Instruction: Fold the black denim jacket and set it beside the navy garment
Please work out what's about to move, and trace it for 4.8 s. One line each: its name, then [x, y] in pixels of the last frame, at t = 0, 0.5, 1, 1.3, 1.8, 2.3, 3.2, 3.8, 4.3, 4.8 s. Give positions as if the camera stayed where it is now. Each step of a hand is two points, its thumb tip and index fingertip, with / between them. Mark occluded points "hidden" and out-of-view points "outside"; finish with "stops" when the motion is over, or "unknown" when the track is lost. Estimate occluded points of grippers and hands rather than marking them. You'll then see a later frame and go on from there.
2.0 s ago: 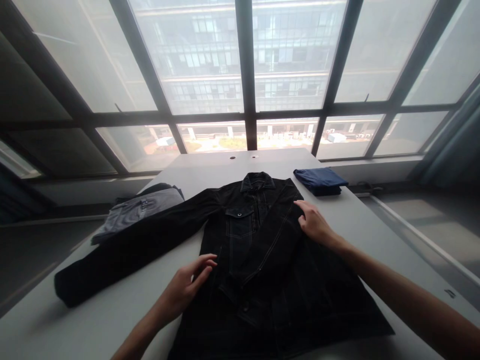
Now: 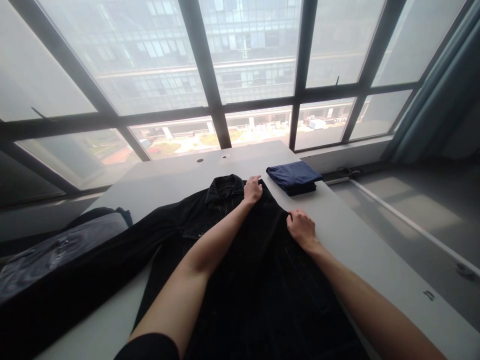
left hand: [264, 185]/[262, 177] [273, 198]/[272, 188] [271, 190]/[267, 184] [276, 202]/[273, 192] [249, 218]/[247, 202] [242, 288]/[250, 257] [186, 308]/[195, 283] [220, 326]/[227, 286] [184, 306]/[194, 281] outside
right hand: [290, 216]/[289, 214] [268, 226]/[274, 209] [269, 227]/[276, 210] [273, 227]/[278, 210] [273, 227]/[278, 211] [267, 235]/[263, 220] [272, 226]/[275, 213] [287, 221]/[281, 211] [272, 230]/[267, 217] [272, 243]/[264, 230]

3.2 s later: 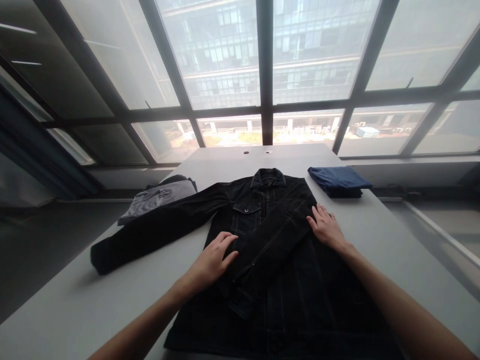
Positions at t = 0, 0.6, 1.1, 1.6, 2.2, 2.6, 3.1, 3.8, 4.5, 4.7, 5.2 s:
black denim jacket: [271, 252] [271, 252] [271, 252] [271, 252] [273, 246] [260, 253] [273, 247] [269, 251] [270, 252] [266, 250] [266, 250]
left hand: [238, 253]/[243, 239] [259, 276]/[267, 250] [238, 250]/[244, 237] [121, 239]/[111, 231] [111, 251]/[97, 252] [98, 214]/[78, 210] [296, 253]/[302, 247] [225, 218]/[233, 199] [223, 213]/[231, 200] [224, 218]/[230, 201] [265, 217]/[266, 205]
right hand: [309, 217]/[312, 208] [324, 218]/[318, 207] [309, 221]/[305, 209] [307, 232]/[300, 220] [308, 232]/[300, 220] [305, 228]/[299, 216] [300, 215]/[290, 228] [299, 260]/[299, 242] [313, 262]/[319, 257] [312, 259]/[320, 255] [259, 243]/[261, 221]

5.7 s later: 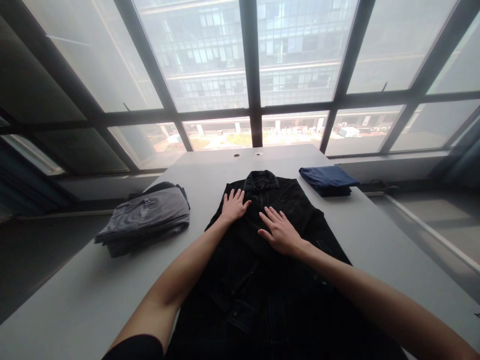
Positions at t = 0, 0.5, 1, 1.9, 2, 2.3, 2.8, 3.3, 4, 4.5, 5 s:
left hand: [250, 200]/[244, 191] [242, 198]/[233, 190] unknown
right hand: [258, 231]/[259, 213] [258, 226]/[260, 212] [255, 252]/[253, 230] [272, 269]/[268, 239] [272, 269]/[269, 240] [274, 262]/[271, 234] [275, 262]/[271, 236] unknown

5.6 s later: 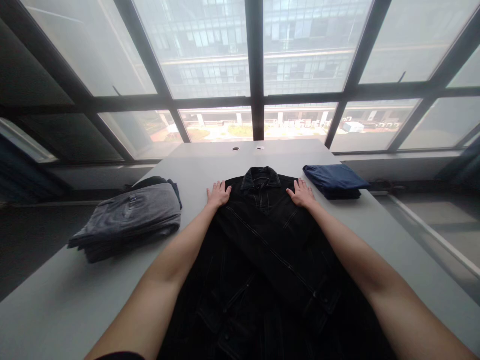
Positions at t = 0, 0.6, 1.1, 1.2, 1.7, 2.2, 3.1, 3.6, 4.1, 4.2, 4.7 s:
black denim jacket: [264, 258] [264, 256] [264, 255] [265, 256] [264, 247] [265, 253] [269, 270] [271, 272] [272, 278] [272, 277] [267, 274]
left hand: [230, 187]/[225, 181] [226, 184]/[223, 179] [229, 183]/[227, 180] [229, 183]/[226, 180] [222, 166]/[218, 162] [209, 176]/[207, 166] [204, 231]/[207, 229] [203, 236]/[201, 237] [192, 274]/[192, 278] [195, 278]/[196, 280] [195, 245]/[197, 252]
right hand: [287, 189]/[295, 180] [293, 182]/[297, 177] [290, 179]/[294, 177] [290, 178]/[293, 176] [294, 158]/[298, 155] [311, 164]/[310, 166] [334, 222]/[326, 227] [330, 232]/[332, 229] [348, 270]/[349, 268] [344, 276]/[345, 274] [335, 244]/[337, 249]

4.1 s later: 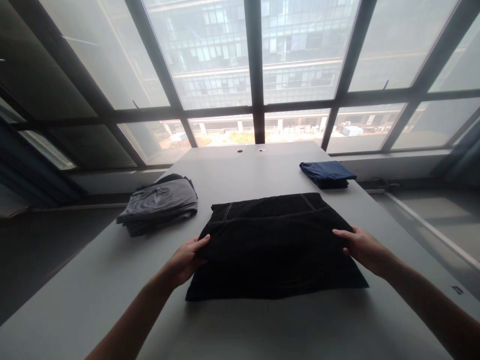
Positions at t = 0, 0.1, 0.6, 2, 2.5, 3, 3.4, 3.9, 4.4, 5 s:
black denim jacket: [273, 246] [273, 246] [270, 246] [270, 246] [270, 246] [270, 246] [270, 246] [270, 246] [271, 244] [269, 229]
left hand: [212, 237]/[212, 242] [215, 241]/[215, 244] [212, 220]/[213, 228] [271, 214]/[270, 200] unknown
right hand: [330, 232]/[331, 232] [328, 238]/[330, 238] [322, 218]/[325, 224] [277, 217]/[277, 203] [281, 209]/[285, 198] [295, 203]/[305, 193] [295, 203]/[305, 194] [291, 207]/[293, 196] [276, 242]/[275, 222] [273, 225]/[273, 209]

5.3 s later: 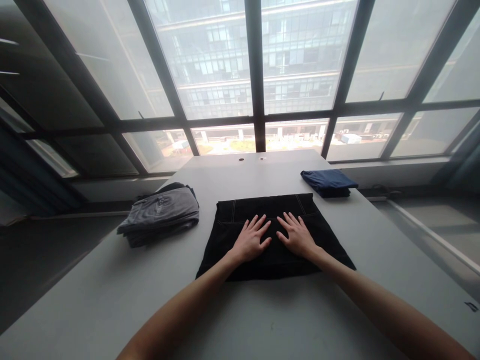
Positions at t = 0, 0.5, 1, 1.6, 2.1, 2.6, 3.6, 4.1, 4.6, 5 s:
black denim jacket: [271, 236] [271, 236] [271, 236] [271, 236] [271, 236] [271, 235] hidden hidden hidden [240, 242]
right hand: [278, 233]/[278, 218] [281, 232]/[281, 219] [282, 232]/[282, 219] [282, 232]/[282, 220] [317, 208]/[318, 206] [315, 213]/[318, 219] unknown

